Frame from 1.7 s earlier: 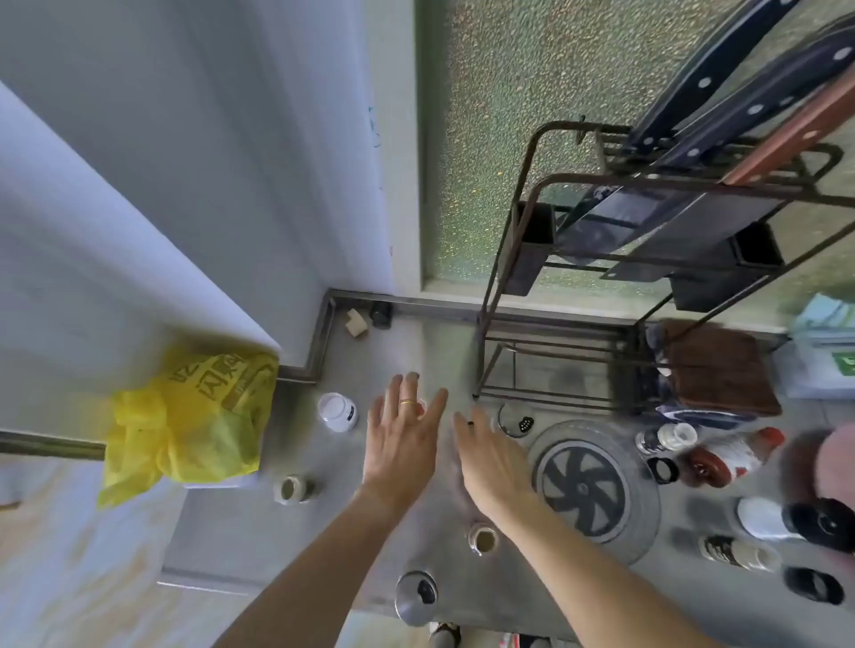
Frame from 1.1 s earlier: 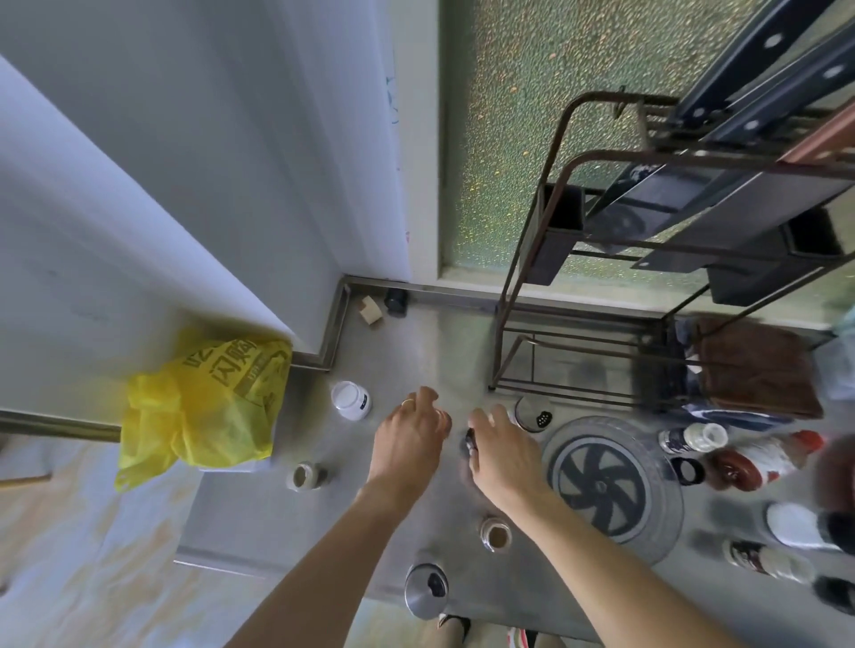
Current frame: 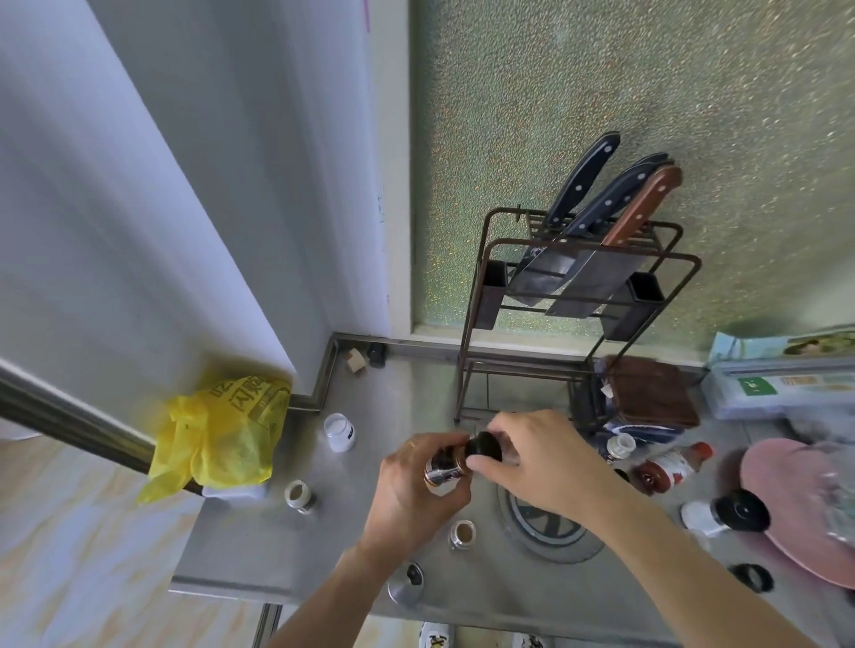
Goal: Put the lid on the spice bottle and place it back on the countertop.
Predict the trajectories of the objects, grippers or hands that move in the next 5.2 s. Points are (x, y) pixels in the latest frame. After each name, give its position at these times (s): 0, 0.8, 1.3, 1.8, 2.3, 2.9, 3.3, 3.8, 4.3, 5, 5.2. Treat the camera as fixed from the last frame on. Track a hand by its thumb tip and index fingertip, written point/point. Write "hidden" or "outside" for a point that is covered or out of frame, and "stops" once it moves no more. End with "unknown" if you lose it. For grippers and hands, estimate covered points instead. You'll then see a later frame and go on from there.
red-orange spice bottle: (445, 466) (452, 489) (448, 489) (439, 481) (432, 467) (439, 472) stops
black bottle lid: (484, 449) (488, 483) (481, 482) (470, 461) (439, 452) (444, 458) stops
white translucent spice bottle: (338, 432) (338, 432) (338, 432) (338, 432) (338, 432) (338, 432) (352, 431) (349, 419) (383, 423) (411, 490) (413, 494)
beige bottle lid: (355, 359) (355, 359) (355, 359) (355, 359) (355, 359) (355, 359) (356, 356) (357, 350) (404, 381) (448, 471) (452, 477)
left hand: (469, 481)/(468, 440) (478, 509)/(478, 468) (472, 506)/(472, 466) (463, 484)/(463, 455) (432, 469)/(436, 447) (362, 427)/(353, 396) (338, 436)/(342, 416) (356, 425)/(341, 400) (409, 449)/(392, 397) (445, 529)/(424, 461) (446, 533)/(425, 464)
right hand: (465, 457)/(478, 429) (479, 472)/(515, 476) (472, 463)/(499, 475) (446, 467)/(464, 451) (440, 455)/(438, 437) (387, 397)/(378, 369) (361, 366)/(345, 351) (359, 362)/(356, 341) (425, 404)/(380, 371) (440, 507)/(449, 449) (466, 515)/(422, 450)

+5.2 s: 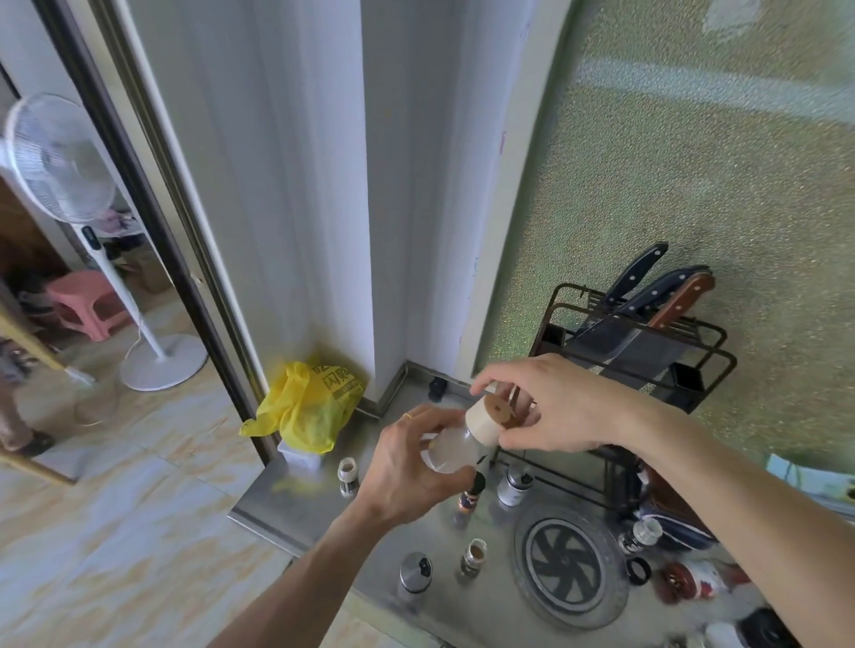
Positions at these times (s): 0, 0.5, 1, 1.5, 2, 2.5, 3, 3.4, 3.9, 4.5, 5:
beige bottle lid: (489, 418) (489, 415) (486, 412) (465, 406) (444, 436) (449, 437) stops
dark-labelled pale spice bottle: (347, 476) (347, 476) (347, 476) (347, 476) (347, 476) (347, 476) (347, 476) (347, 476) (349, 474) (422, 467) (446, 481)
black bottle lid: (437, 387) (437, 387) (437, 387) (437, 387) (437, 387) (437, 387) (435, 391) (396, 415) (396, 461) (452, 450) (478, 468)
left hand: (472, 473)/(470, 418) (475, 469)/(471, 417) (474, 466)/(470, 415) (464, 454)/(460, 408) (413, 443)/(428, 415) (434, 400)/(446, 386) (415, 399)/(442, 376) (353, 429)/(382, 384) (352, 471)/(351, 454) (433, 477)/(438, 443) (463, 500)/(469, 456)
right hand: (492, 441)/(473, 398) (479, 430)/(491, 400) (479, 423)/(492, 398) (457, 422)/(462, 394) (448, 435)/(449, 430) (447, 446)/(451, 431) (435, 402)/(455, 381) (382, 414)/(393, 403) (390, 464)/(389, 443) (456, 460)/(440, 426) (473, 485)/(468, 446)

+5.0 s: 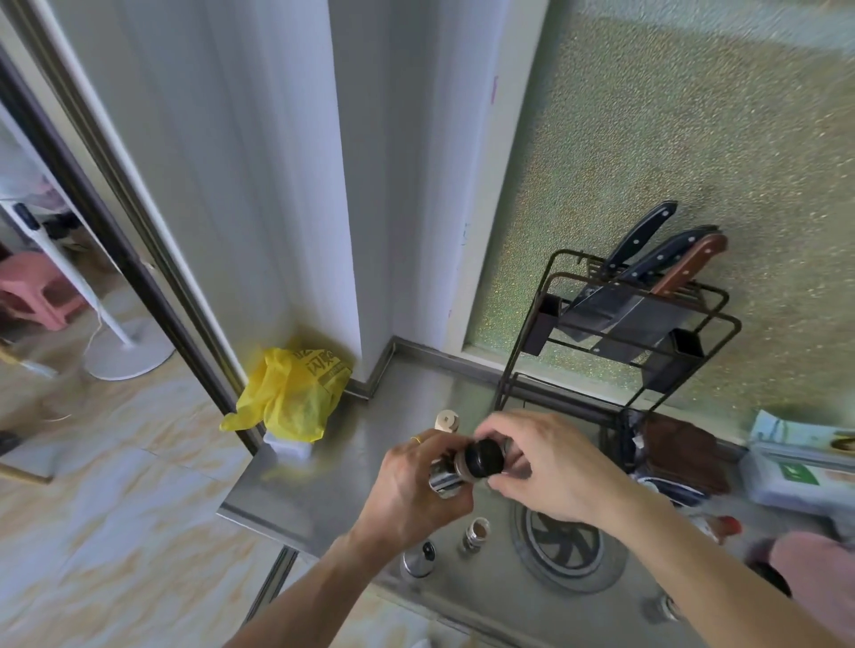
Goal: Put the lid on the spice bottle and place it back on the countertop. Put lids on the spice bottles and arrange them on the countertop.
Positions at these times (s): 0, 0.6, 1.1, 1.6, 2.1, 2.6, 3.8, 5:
dark-labelled pale spice bottle: (450, 473) (454, 474) (460, 470) (463, 466) (473, 446) (466, 447) (428, 467) (426, 477)
black bottle lid: (484, 457) (489, 457) (495, 453) (499, 432) (512, 420) (499, 421) (440, 454) (430, 462)
left hand: (470, 493)/(474, 448) (472, 488)/(477, 445) (480, 488)/(485, 445) (479, 432)/(502, 446) (484, 417)/(496, 423) (472, 421)/(484, 428) (444, 470)/(441, 448) (482, 532)/(489, 524)
right hand: (483, 481)/(473, 438) (498, 473)/(471, 436) (505, 474)/(479, 443) (517, 445)/(482, 413) (510, 421)/(515, 414) (501, 443)/(491, 403) (470, 469)/(463, 437) (620, 605)/(627, 575)

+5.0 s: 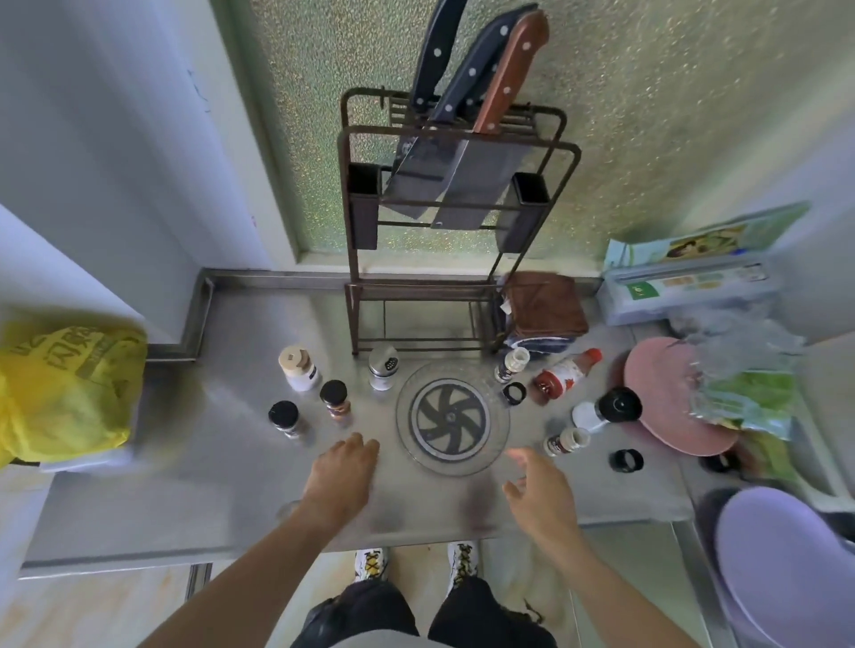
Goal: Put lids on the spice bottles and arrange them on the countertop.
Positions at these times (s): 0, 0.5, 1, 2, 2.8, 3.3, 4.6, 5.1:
dark-labelled brown spice bottle: hidden (442, 438) (487, 421) (459, 424) (471, 440) (453, 446) (365, 453) (362, 451)
black bottle lid: (513, 393) (524, 382) (527, 387) (505, 403) (515, 424) (506, 431) (376, 438) (363, 436)
left hand: (362, 467)/(369, 454) (450, 447)/(454, 429) (509, 429)/(496, 393) (490, 436)/(484, 388) (489, 449)/(499, 412) (486, 460)/(489, 416) (372, 457)/(374, 431) (363, 453)/(360, 428)
right hand: (505, 481)/(509, 450) (520, 394)/(515, 370) (511, 392)/(517, 372) (518, 429)/(497, 387) (528, 448)/(503, 410) (502, 453)/(514, 426) (366, 451)/(379, 421) (374, 446)/(380, 417)

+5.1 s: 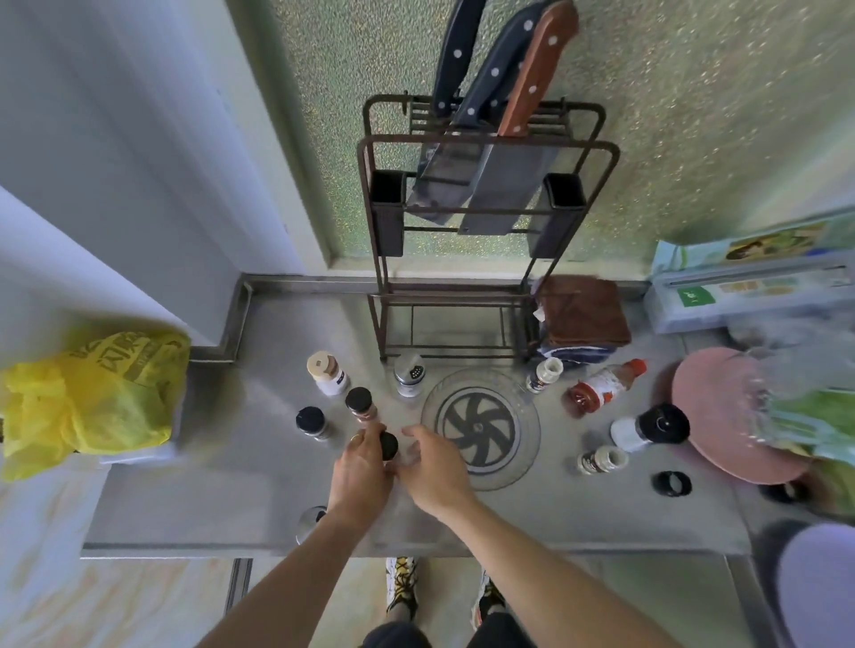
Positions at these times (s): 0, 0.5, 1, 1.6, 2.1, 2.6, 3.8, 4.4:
dark-labelled tan spice bottle: (601, 460) (601, 460) (608, 461) (647, 482) (625, 497) (598, 497) (599, 519) (607, 489)
black bottle lid: (671, 484) (671, 484) (652, 487) (693, 458) (659, 467) (628, 474) (629, 496) (623, 469)
left hand: (385, 462)/(384, 436) (602, 466)/(597, 420) (620, 473)/(626, 450) (679, 505)/(678, 470) (668, 518)/(654, 472) (635, 513)/(630, 470) (630, 540)/(633, 495) (628, 498)/(647, 463)
right hand: (395, 456)/(403, 427) (648, 470)/(655, 461) (677, 497)/(672, 478) (746, 496)/(750, 463) (711, 516)/(692, 471) (665, 507)/(662, 471) (661, 550)/(647, 486) (629, 500)/(648, 469)

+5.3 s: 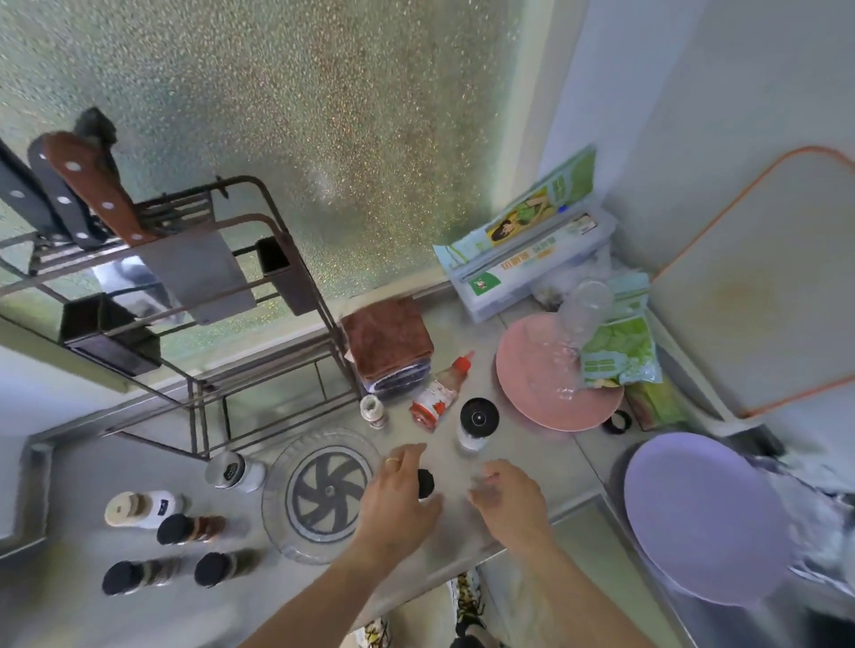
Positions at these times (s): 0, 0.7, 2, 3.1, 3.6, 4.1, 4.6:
white-necked labelled spice bottle: (373, 412) (373, 412) (385, 418) (324, 505) (334, 534) (326, 537) (328, 529)
black bottle lid: (616, 422) (615, 416) (415, 398) (339, 496) (345, 531) (325, 552) (325, 544)
left hand: (438, 491)/(426, 444) (609, 437)/(603, 424) (392, 421)/(391, 402) (335, 534)/(316, 486) (351, 566)/(317, 520) (335, 562)/(307, 519) (343, 559)/(317, 514)
right hand: (470, 489)/(481, 474) (608, 429)/(627, 403) (399, 410)/(404, 383) (325, 531)/(313, 479) (298, 569)/(362, 512) (299, 558)/(355, 519) (298, 556)/(362, 519)

